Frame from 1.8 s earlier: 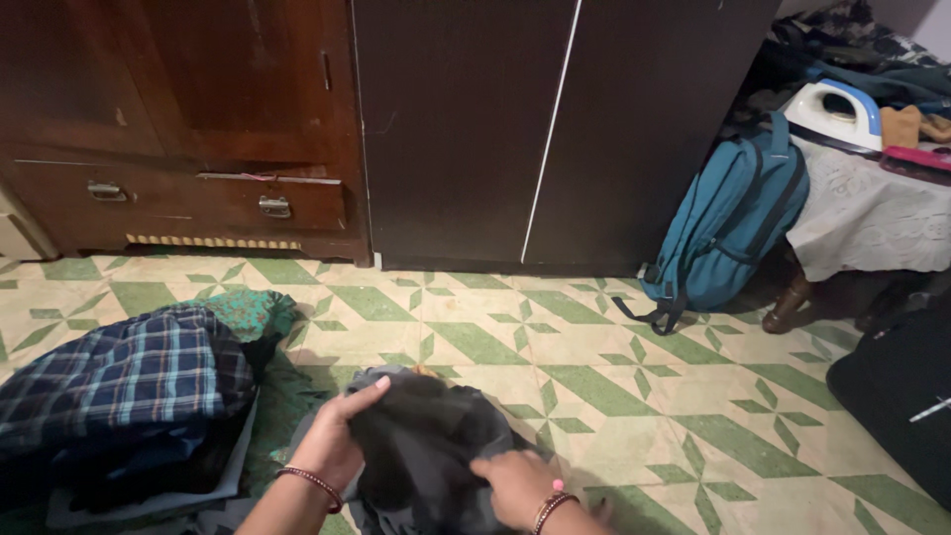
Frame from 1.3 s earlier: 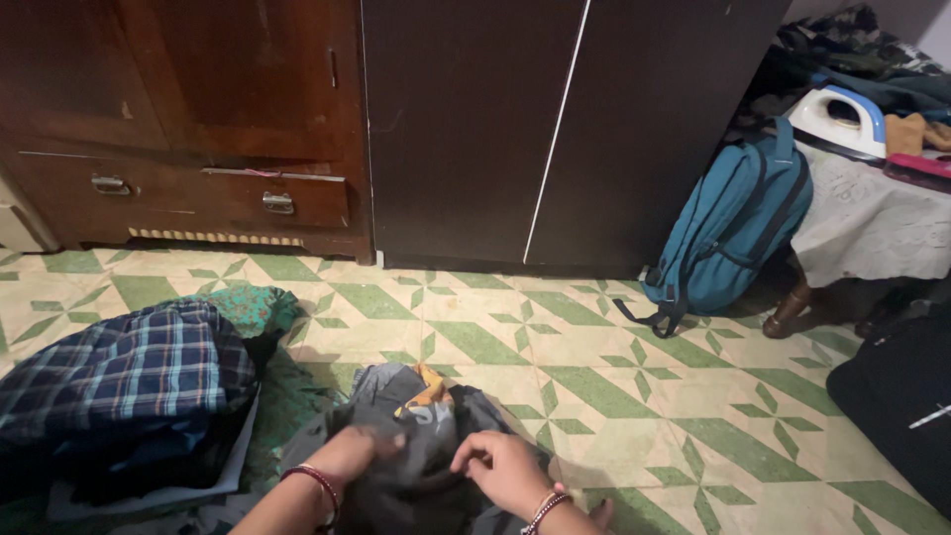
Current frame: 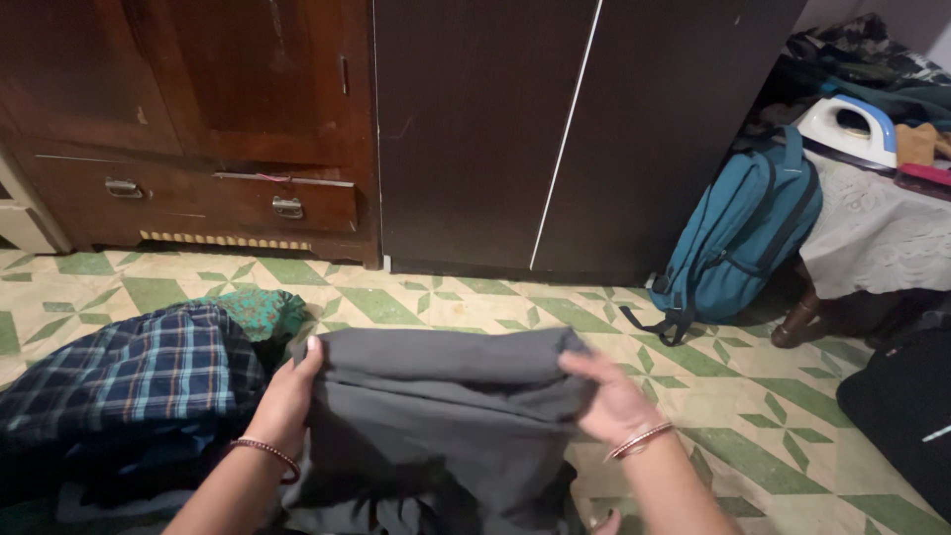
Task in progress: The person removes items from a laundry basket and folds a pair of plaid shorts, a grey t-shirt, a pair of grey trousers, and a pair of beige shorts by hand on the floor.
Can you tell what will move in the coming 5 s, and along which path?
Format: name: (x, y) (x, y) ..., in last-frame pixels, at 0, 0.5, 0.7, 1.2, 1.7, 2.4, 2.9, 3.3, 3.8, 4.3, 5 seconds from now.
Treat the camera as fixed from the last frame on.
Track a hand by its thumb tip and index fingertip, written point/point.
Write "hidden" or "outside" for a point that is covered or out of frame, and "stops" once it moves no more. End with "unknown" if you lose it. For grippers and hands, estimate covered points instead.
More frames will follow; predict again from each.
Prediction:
grey t-shirt with sun print: (438, 428) (444, 448) (435, 455) (447, 442) (456, 473) (460, 485) (473, 467) (464, 461) (478, 420) (493, 427) (491, 434)
left hand: (314, 336)/(336, 345) (330, 353)/(363, 361) (359, 369)/(396, 384) (382, 382)/(403, 380) (448, 443)/(454, 407) (463, 470)/(471, 410) (380, 470)/(355, 449) (382, 419)/(369, 393) (374, 321)/(362, 276) (395, 358)/(388, 349) (369, 418)/(359, 404)
right hand: (568, 364)/(549, 342) (654, 346)/(656, 322) (573, 387)/(570, 362) (524, 398)/(520, 382) (503, 426)/(507, 401) (494, 423)/(497, 419) (562, 393)/(556, 373) (571, 383)/(571, 375) (615, 336)/(612, 336) (650, 342)/(645, 342) (654, 353)/(651, 353)

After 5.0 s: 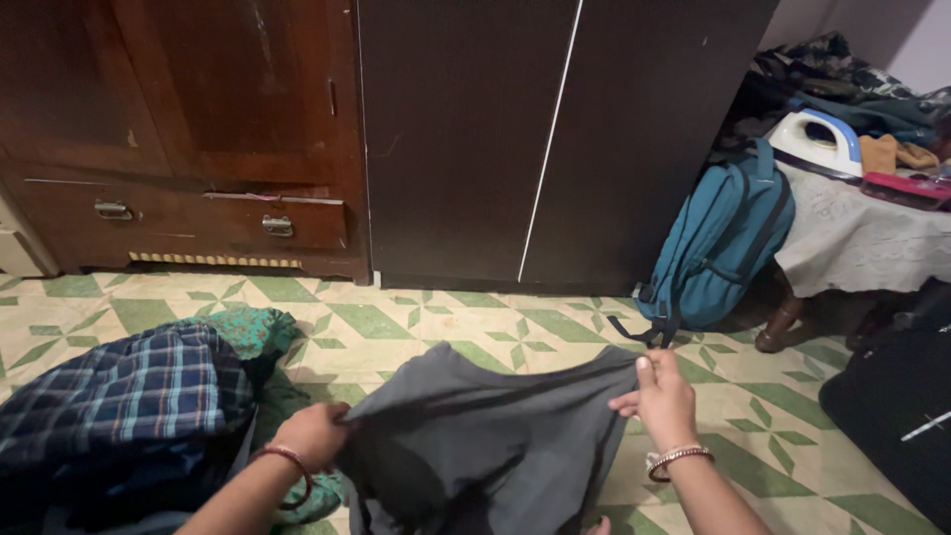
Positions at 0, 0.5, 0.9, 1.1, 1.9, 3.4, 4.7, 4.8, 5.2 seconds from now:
grey t-shirt with sun print: (483, 446) (461, 235) (452, 346) (460, 375) (465, 384) (461, 395) (501, 397) (495, 396) (504, 377)
left hand: (361, 433)/(351, 419) (309, 162)/(305, 136) (330, 412)/(330, 405) (358, 484)/(357, 474) (368, 468)/(367, 443) (431, 517)/(431, 508) (522, 239)/(500, 222) (527, 236)/(505, 217) (541, 246)/(529, 209)
right hand: (642, 360)/(639, 360) (688, 168)/(708, 153) (613, 394)/(605, 385) (580, 455)/(574, 448) (508, 489)/(506, 482) (562, 480)/(573, 493) (530, 236)/(516, 231) (535, 250)/(527, 220) (583, 153)/(550, 140)

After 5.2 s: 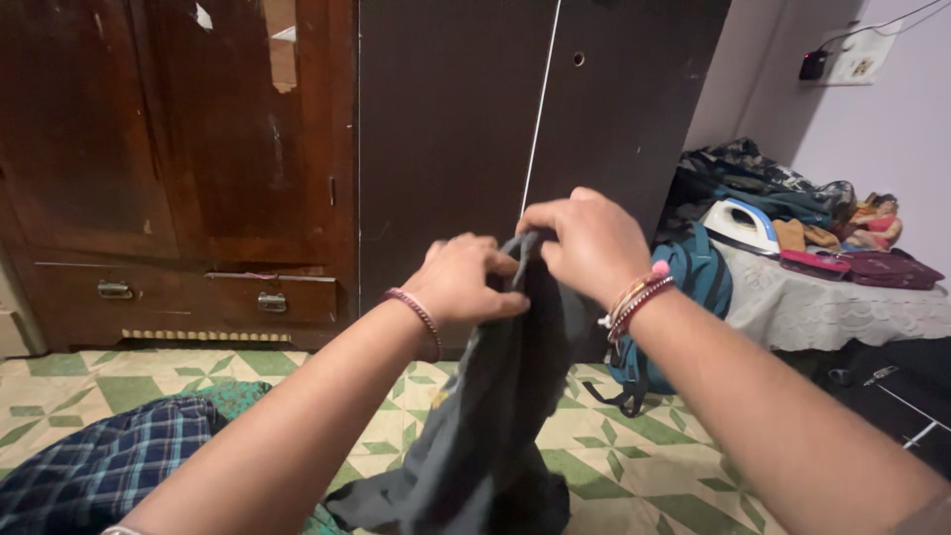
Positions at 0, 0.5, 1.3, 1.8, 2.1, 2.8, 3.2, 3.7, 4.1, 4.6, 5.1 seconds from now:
grey t-shirt with sun print: (498, 409) (522, 354) (600, 323) (576, 355) (566, 349) (566, 357) (517, 290) (522, 280) (500, 337) (382, 214) (434, 455)
left hand: (521, 307)/(511, 281) (542, 253)/(524, 241) (486, 312)/(492, 298) (485, 366)/(480, 346) (441, 345)/(466, 327) (480, 375)/(469, 377) (400, 176)/(384, 173) (379, 164)/(363, 166) (332, 235)/(339, 223) (282, 120)/(290, 111) outside
right hand: (547, 242)/(525, 233) (601, 154)/(579, 137) (687, 101)/(667, 86) (672, 143)/(657, 128) (647, 158)/(637, 143) (663, 191)/(651, 181) (722, 120)/(728, 104) (723, 112)/(728, 94) (616, 186)/(616, 174) (608, 164)/(595, 170) (556, 514)/(531, 470)

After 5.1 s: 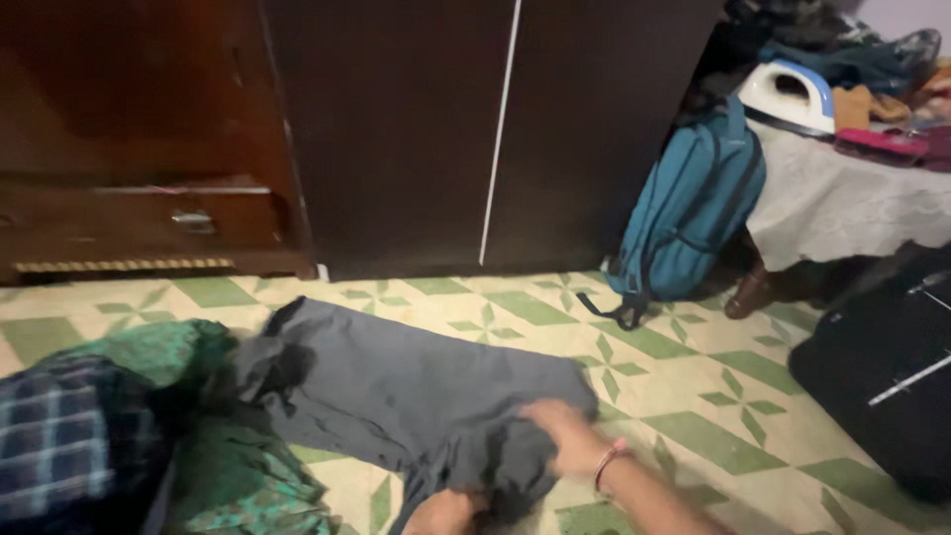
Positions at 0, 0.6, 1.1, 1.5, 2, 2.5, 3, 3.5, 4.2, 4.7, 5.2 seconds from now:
grey t-shirt with sun print: (416, 398) (438, 394) (444, 386) (433, 395) (424, 405) (430, 407) (432, 400) (421, 383) (478, 415) (479, 422) (473, 428)
left hand: (477, 519)/(493, 509) (467, 504)/(488, 496) (457, 497)/(452, 472) (447, 504)/(441, 494) outside/(383, 527) outside/(396, 505) (420, 508)/(417, 532) (460, 428)/(453, 415) (496, 514)/(521, 456) (294, 462)/(294, 446) (312, 487)/(319, 465)
right hand: (556, 458)/(528, 411) outside/(504, 534) (518, 507)/(519, 497) outside/(487, 513) outside outside outside/(487, 518) (550, 430)/(568, 438) (612, 433)/(638, 409) (535, 471)/(535, 435) (522, 492)/(501, 454)

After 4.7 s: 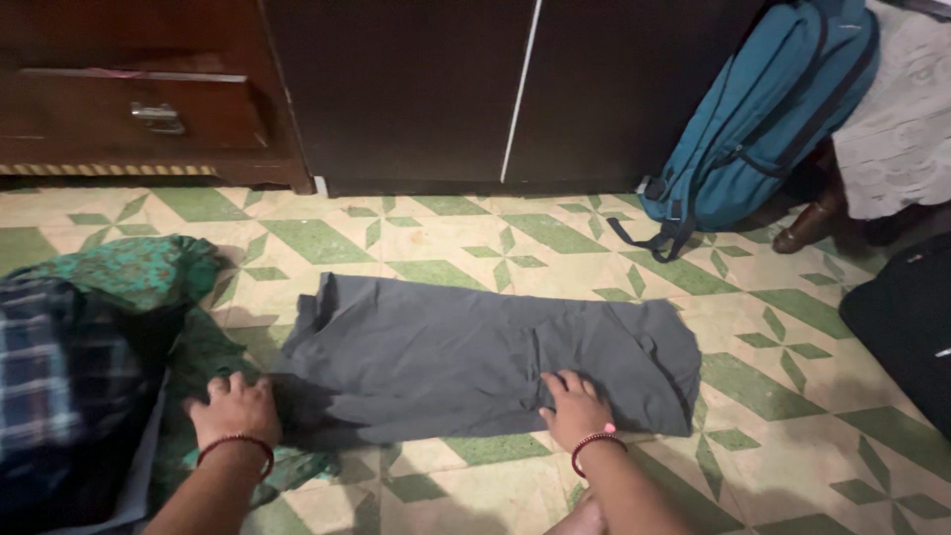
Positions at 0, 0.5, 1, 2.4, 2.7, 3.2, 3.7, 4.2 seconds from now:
grey t-shirt with sun print: (483, 361) (476, 369) (481, 362) (507, 366) (503, 362) (499, 365) (505, 366) (505, 371)
left hand: (274, 406)/(274, 388) (295, 435)/(304, 409) (266, 394)/(267, 387) (311, 436)/(294, 427) (296, 421)/(297, 404) (286, 399)/(291, 394) (321, 425)/(302, 400) (320, 379)/(315, 379)
right hand: (545, 412)/(546, 374) (531, 436)/(508, 396) (541, 438)/(509, 392) (416, 469)/(394, 429) (418, 470)/(397, 431) (404, 461)/(396, 405) (383, 439)/(384, 413) (390, 420)/(392, 402)

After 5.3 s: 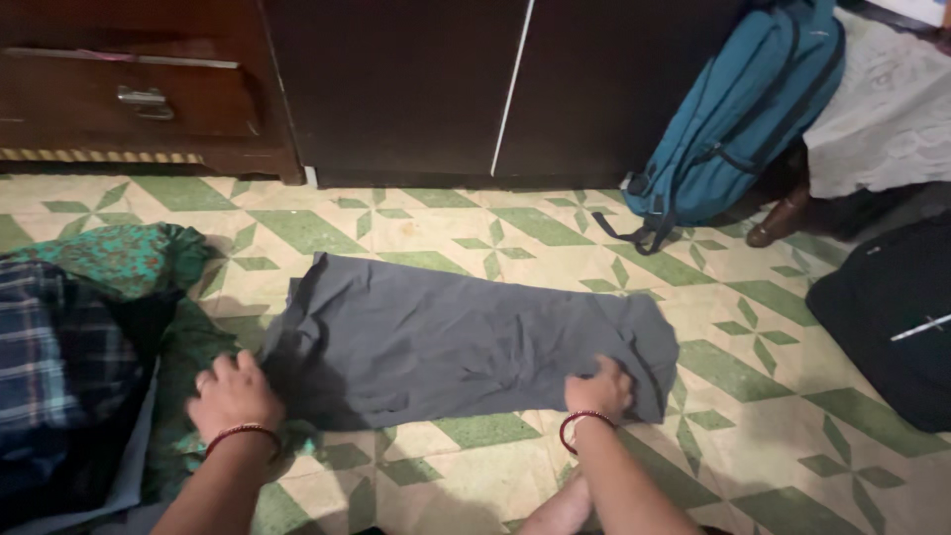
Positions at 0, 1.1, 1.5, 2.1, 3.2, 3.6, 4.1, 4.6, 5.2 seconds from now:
grey t-shirt with sun print: (468, 345) (420, 332) (417, 340) (432, 348) (430, 344) (438, 363) (402, 376) outside outside
left hand: (262, 381)/(254, 363) (422, 353)/(432, 358) (459, 359)/(404, 338) (429, 365)/(386, 335) (390, 356)/(368, 321) (408, 378)/(376, 370) (339, 359)/(367, 366) outside outside
right hand: (572, 378)/(601, 358) (478, 384)/(464, 372) (536, 346)/(546, 329) (541, 365)/(558, 365) (446, 370)/(457, 330) (472, 364)/(474, 358) (443, 370)/(432, 368) outside/(6, 326) outside

